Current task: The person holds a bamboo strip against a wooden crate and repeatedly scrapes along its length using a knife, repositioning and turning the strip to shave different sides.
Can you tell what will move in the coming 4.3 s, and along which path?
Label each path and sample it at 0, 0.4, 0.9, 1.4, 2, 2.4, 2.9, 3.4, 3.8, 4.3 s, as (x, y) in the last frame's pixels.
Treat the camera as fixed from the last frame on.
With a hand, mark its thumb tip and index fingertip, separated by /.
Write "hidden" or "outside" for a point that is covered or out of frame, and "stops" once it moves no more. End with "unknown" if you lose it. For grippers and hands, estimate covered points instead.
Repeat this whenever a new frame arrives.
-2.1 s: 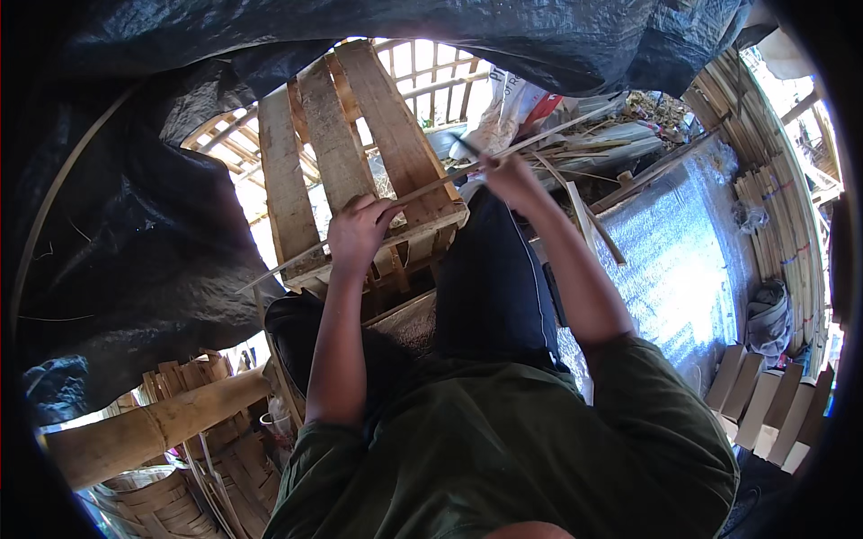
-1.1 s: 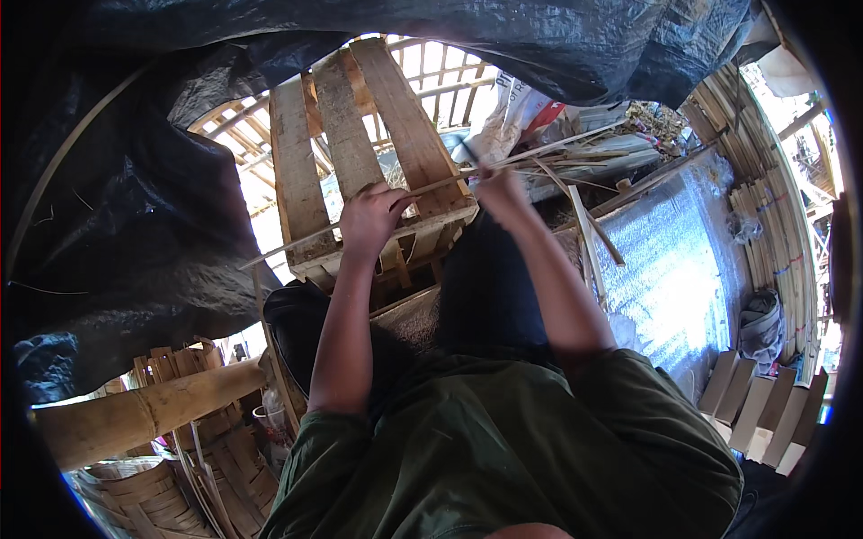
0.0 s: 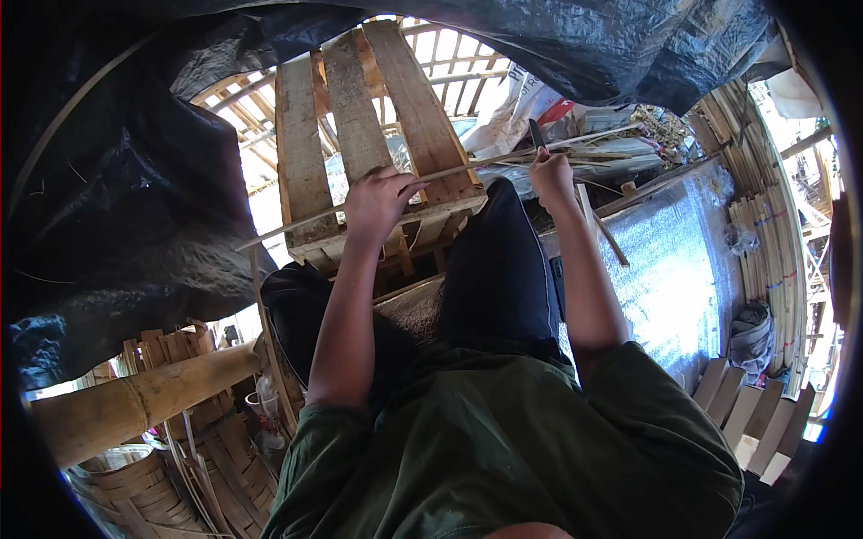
long thin bamboo strip: (444, 174) (452, 171) (461, 171) (467, 171) (465, 173) (461, 174) (457, 174) (446, 175) (455, 172) (463, 170)
knife with pink handle: (541, 147) (540, 149) (530, 151) (500, 157) (497, 166) (515, 156) (526, 156) (493, 163) (538, 284) (550, 258)
right hand: (538, 146)/(544, 163) (537, 152)/(533, 176) (533, 154)/(533, 181) (508, 158)/(505, 183) (502, 162)/(502, 187) (522, 155)/(524, 175) (527, 158)/(525, 186) (495, 162)/(502, 190) (538, 267)/(540, 283) (560, 240)/(537, 256)

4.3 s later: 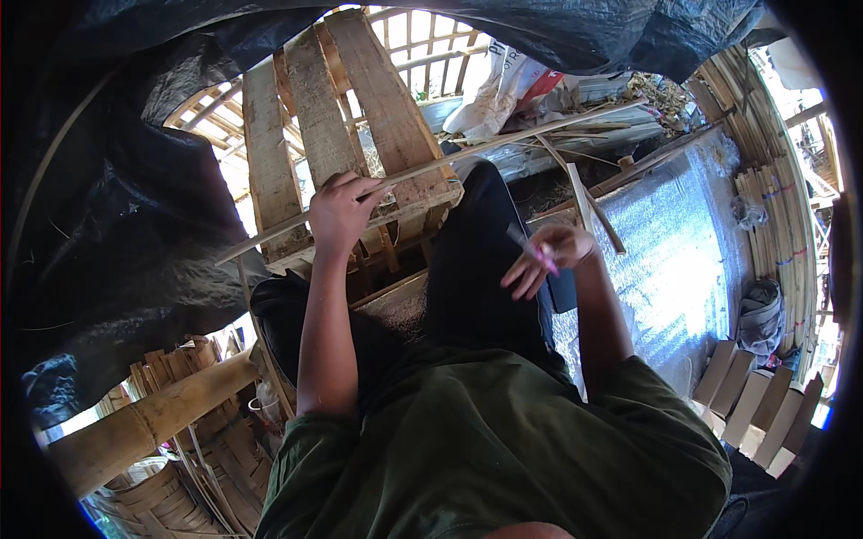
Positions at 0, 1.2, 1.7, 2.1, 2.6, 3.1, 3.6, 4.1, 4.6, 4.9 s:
knife with pink handle: (535, 252) (557, 176) (548, 180) (494, 220) (541, 207) (546, 245) (552, 252) (516, 196) (509, 133) (462, 146)
right hand: (545, 233)/(521, 250) (539, 181)/(535, 185) (539, 182)/(529, 185) (495, 218)/(485, 225) (554, 205)/(537, 212) (548, 228)/(549, 254) (555, 240)/(553, 264) (522, 180)/(524, 203) (515, 135)/(511, 159) (475, 140)/(484, 158)

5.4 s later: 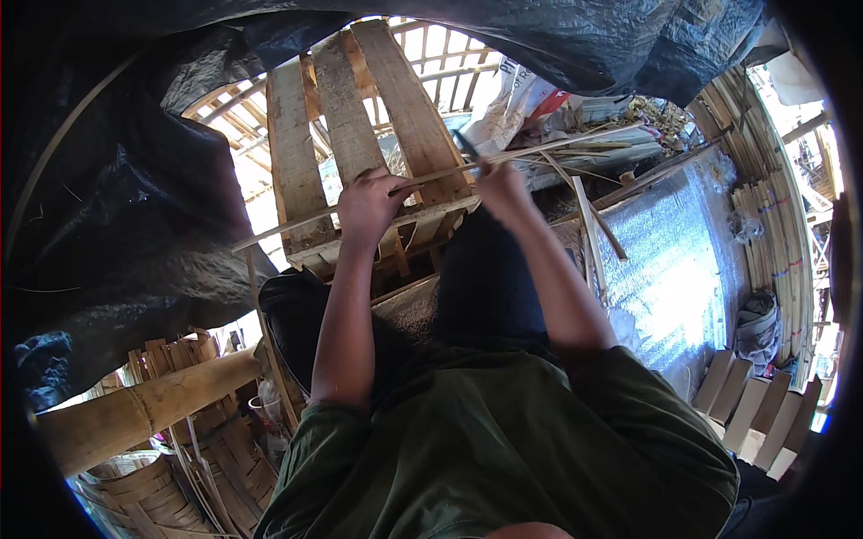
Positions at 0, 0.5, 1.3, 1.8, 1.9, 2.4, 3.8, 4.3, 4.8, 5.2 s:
long thin bamboo strip: (442, 174) (435, 173) (427, 156) (432, 154) (430, 152) (431, 152) (424, 154) stops
knife with pink handle: (479, 159) (485, 151) (497, 111) (507, 114) (496, 117) (483, 128) (428, 147) (406, 156) (462, 143) (477, 146)
left hand: (415, 190)/(403, 184) (412, 190)/(399, 184) (369, 198)/(366, 188) (339, 206)/(335, 197) (341, 205)/(338, 195) (348, 200)/(341, 193) stops
right hand: (481, 155)/(487, 173) (478, 155)/(483, 176) (485, 119)/(491, 133) (497, 121)/(500, 135) (499, 118)/(496, 140) (480, 130)/(484, 159) (435, 146)/(448, 164) (414, 156)/(425, 168) (456, 149)/(460, 162) (469, 145)/(478, 164)

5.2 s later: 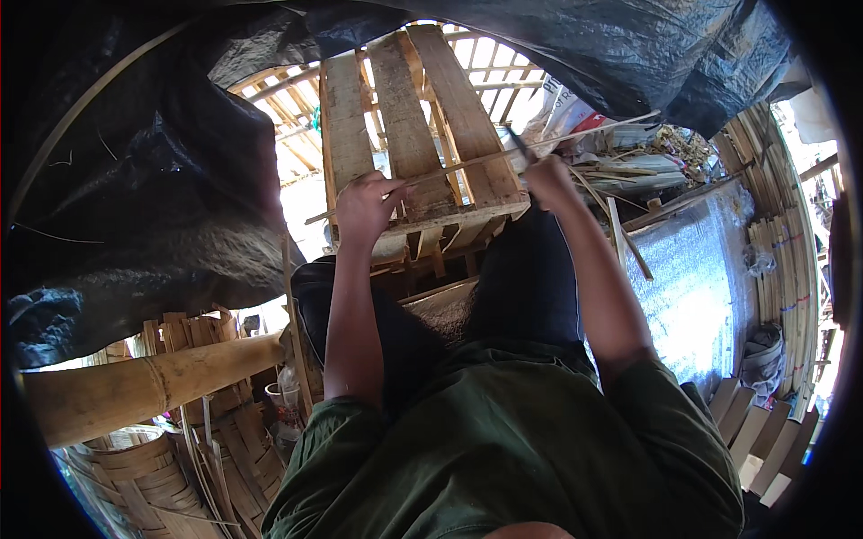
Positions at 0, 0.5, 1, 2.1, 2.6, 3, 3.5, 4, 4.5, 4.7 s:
long thin bamboo strip: (483, 158) (480, 157) (487, 157) (492, 155) (487, 156) (482, 157) (505, 155) (540, 174) (543, 154) (540, 153)
knife with pink handle: (530, 158) (458, 158) (457, 160) (511, 156) (536, 152) (479, 166) (602, 153) (583, 166) (578, 152) (570, 148)
left hand: (406, 191)/(399, 186) (398, 191)/(394, 187) (406, 189)/(402, 185) (413, 187)/(408, 181) (408, 187)/(403, 183) (403, 188)/(396, 183) (412, 192)/(401, 191) (459, 187)/(448, 184) (478, 163)/(471, 153) (483, 164)/(475, 155)
right hand: (523, 156)/(528, 175) (467, 161)/(469, 174) (466, 161)/(475, 176) (497, 156)/(491, 177) (519, 161)/(515, 168) (488, 164)/(491, 188) (594, 176)/(602, 176) (569, 161)/(572, 180) (565, 157)/(570, 169) (558, 153)/(564, 167)

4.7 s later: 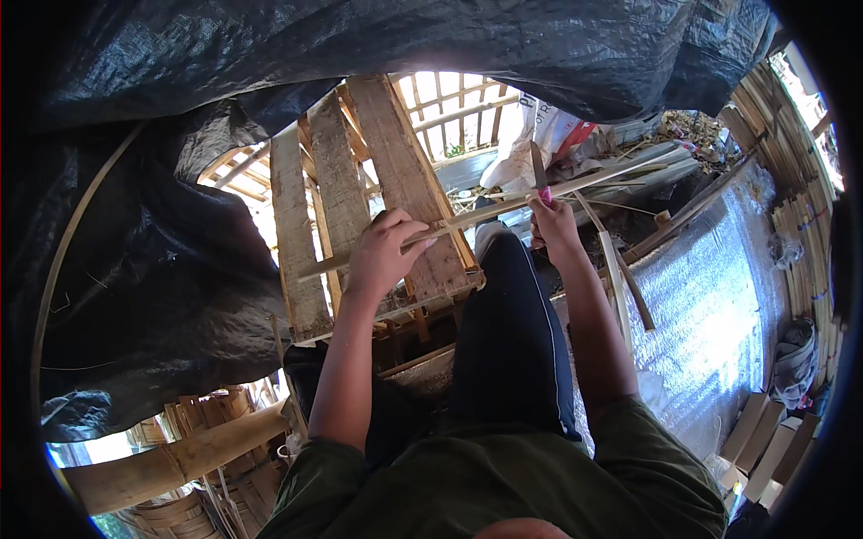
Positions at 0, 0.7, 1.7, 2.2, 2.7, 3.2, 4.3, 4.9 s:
knife with pink handle: (542, 186) (535, 180) (548, 183) (547, 183) (539, 184) (539, 185) (524, 196) (532, 188)
right hand: (528, 196)/(538, 211) (545, 179)/(542, 198) (533, 190)/(533, 213) (530, 191)/(529, 213) (527, 191)/(530, 210) (523, 198)/(528, 215) (529, 193)/(525, 217) (517, 194)/(516, 223)

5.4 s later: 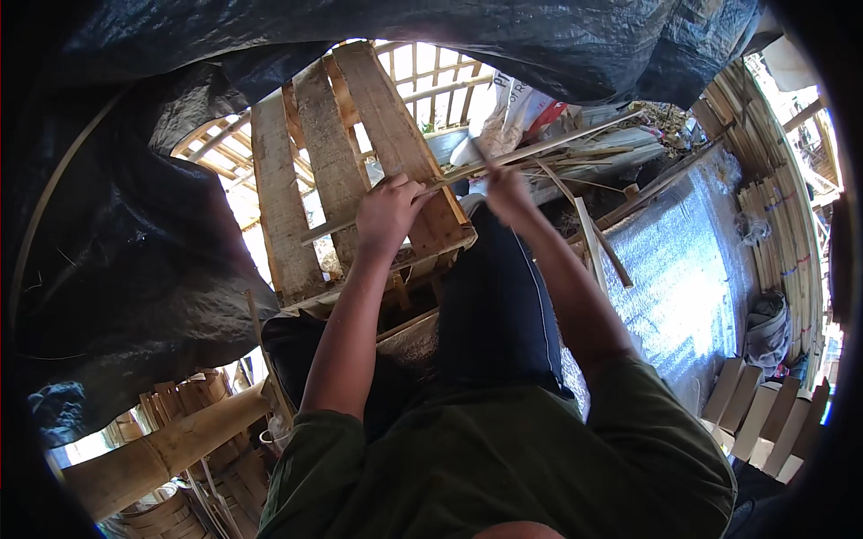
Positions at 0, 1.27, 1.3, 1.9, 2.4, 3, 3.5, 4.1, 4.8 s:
long thin bamboo strip: (485, 164) (478, 156) (478, 157) (478, 157) (487, 152) (481, 210) (527, 191) (594, 191) (675, 172)
knife with pink handle: (491, 164) (523, 210) (519, 227) (518, 215) (564, 170) (543, 180) (607, 144) (621, 196) (675, 215)
left hand: (428, 195)/(417, 188) (428, 188)/(414, 187) (427, 189)/(414, 187) (425, 191)/(411, 188) (422, 188)/(410, 187) (414, 257)/(402, 257) (423, 297)/(405, 305) (521, 317)/(512, 307) (500, 312)/(506, 271)
right hand: (489, 165)/(489, 187) (527, 207)/(533, 233) (525, 219)/(530, 244) (522, 201)/(517, 219) (544, 162)/(543, 176) (511, 178)/(518, 183) (594, 133)/(598, 131) (565, 204)/(583, 200) (665, 208)/(664, 213)

